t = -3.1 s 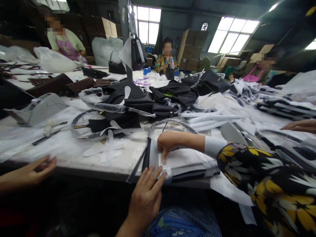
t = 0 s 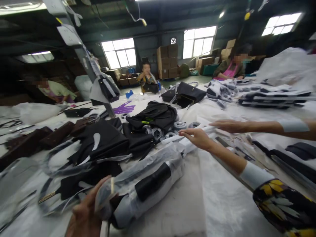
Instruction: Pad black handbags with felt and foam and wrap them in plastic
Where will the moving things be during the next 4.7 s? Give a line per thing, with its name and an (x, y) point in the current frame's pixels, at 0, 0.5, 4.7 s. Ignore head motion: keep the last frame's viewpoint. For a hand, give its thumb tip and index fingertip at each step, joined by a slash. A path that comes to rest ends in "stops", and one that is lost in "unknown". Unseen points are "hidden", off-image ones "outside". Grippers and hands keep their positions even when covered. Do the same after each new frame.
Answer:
black handbag padded with white foam: (147, 187) (150, 186) (149, 214)
coiled strap in clear plastic: (181, 126) (177, 125) (144, 174)
left hand: (82, 199)/(106, 183) (123, 186)/(123, 179) (130, 182)/(140, 170)
right hand: (183, 133)/(179, 134) (175, 129)/(176, 125) (236, 174)/(231, 180)

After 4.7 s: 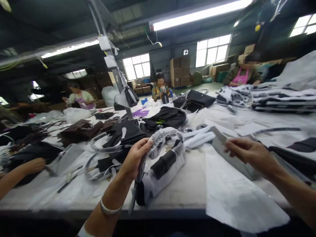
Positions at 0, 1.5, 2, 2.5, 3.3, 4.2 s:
black handbag padded with white foam: (160, 169) (152, 181) (157, 177) (156, 179) (165, 176) (168, 176)
coiled strap in clear plastic: (159, 138) (162, 146) (166, 145) (168, 146) (169, 146) (165, 148)
small cardboard strip: (219, 136) (147, 149) (151, 146) (162, 154) (160, 154) (157, 155)
left hand: (152, 141)/(156, 141) (157, 155)/(157, 143) (159, 156)/(140, 133) (158, 151)/(159, 145) (161, 158)/(162, 149) (154, 165)/(156, 147)

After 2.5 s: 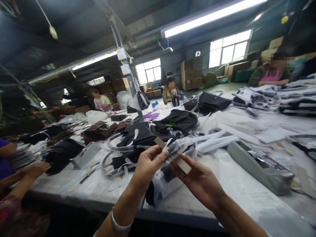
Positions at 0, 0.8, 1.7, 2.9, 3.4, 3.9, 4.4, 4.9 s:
black handbag padded with white foam: (167, 178) (175, 175) (178, 176) (180, 167) (179, 171) (176, 172) (173, 172) (167, 177)
coiled strap in clear plastic: (179, 147) (179, 147) (176, 149) (168, 145) (162, 150) (167, 149) (171, 147) (167, 148)
small cardboard strip: (173, 155) (171, 155) (168, 156) (163, 143) (157, 147) (162, 148) (167, 150) (168, 153)
piece of clear tape: hidden hidden hidden hidden (284, 166) (296, 188) (198, 164) (169, 153)
left hand: (169, 152)/(170, 147) (171, 158)/(173, 150) (165, 165)/(167, 147) (166, 144)/(160, 141) (161, 153)/(157, 145) unknown
right hand: (188, 155)/(179, 152) (175, 155)/(172, 149) (172, 158)/(168, 156) (268, 158)/(275, 166) (287, 160)/(282, 163) (293, 186)/(295, 191) (202, 164)/(199, 167) (169, 154)/(175, 165)

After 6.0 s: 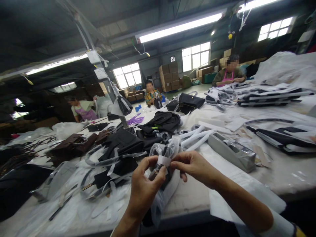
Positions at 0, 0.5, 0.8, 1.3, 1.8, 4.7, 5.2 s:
black handbag padded with white foam: (166, 184) (169, 184) (169, 184) (165, 184) (159, 182) (167, 188) (167, 188)
coiled strap in clear plastic: (160, 157) (166, 157) (165, 155) (163, 154) (163, 148) (181, 183) (181, 183)
small cardboard strip: (164, 161) (163, 161) (162, 161) (161, 160) (159, 153) (181, 173) (181, 173)
piece of clear tape: (167, 162) (167, 163) (165, 161) (163, 161) (159, 154) hidden hidden
brown hang tag with white string: hidden hidden hidden hidden hidden (250, 133) (228, 138)
left hand: (164, 166)/(161, 160) (164, 166)/(163, 162) (165, 167)/(164, 163) (161, 165)/(148, 150) (153, 176)/(140, 155) unknown
right hand: (170, 164)/(169, 169) (168, 165)/(166, 160) (165, 161)/(162, 158) (168, 163)/(160, 156) (163, 154)/(156, 151) (248, 117)/(246, 118) (221, 123)/(221, 124)

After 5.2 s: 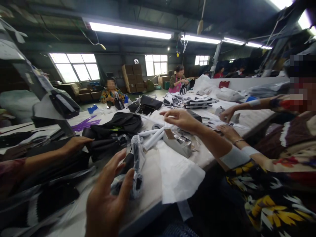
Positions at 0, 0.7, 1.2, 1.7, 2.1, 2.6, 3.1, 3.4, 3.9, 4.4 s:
black handbag padded with white foam: (128, 170) (128, 170) (128, 170) (128, 170) (114, 191) (110, 194) (100, 195) stops
brown hang tag with white string: (169, 133) (123, 177) (116, 202) (123, 200) (120, 192) (116, 196) (106, 201) (103, 190) (91, 198) (75, 212)
right hand: (163, 121)/(165, 122) (131, 184)/(121, 161) (114, 201)/(113, 184) (128, 192)/(129, 203) (114, 188)/(119, 205) (110, 193)/(116, 206) (115, 204)/(113, 194) (102, 194)/(104, 193) (95, 195)/(93, 195) (95, 199)/(99, 185)

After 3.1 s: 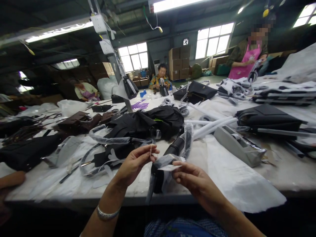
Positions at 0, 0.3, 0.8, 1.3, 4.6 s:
brown hang tag with white string: (169, 168) (168, 159) (159, 160) (151, 165) hidden
left hand: (152, 153)/(155, 148) (158, 155)/(161, 152) (161, 156)/(162, 151) (144, 162)/(136, 151) (159, 154)/(160, 152)
right hand: (178, 174)/(172, 165) (168, 161)/(168, 161) (161, 159)/(159, 159) (163, 163)/(164, 153) (172, 123)/(170, 120)

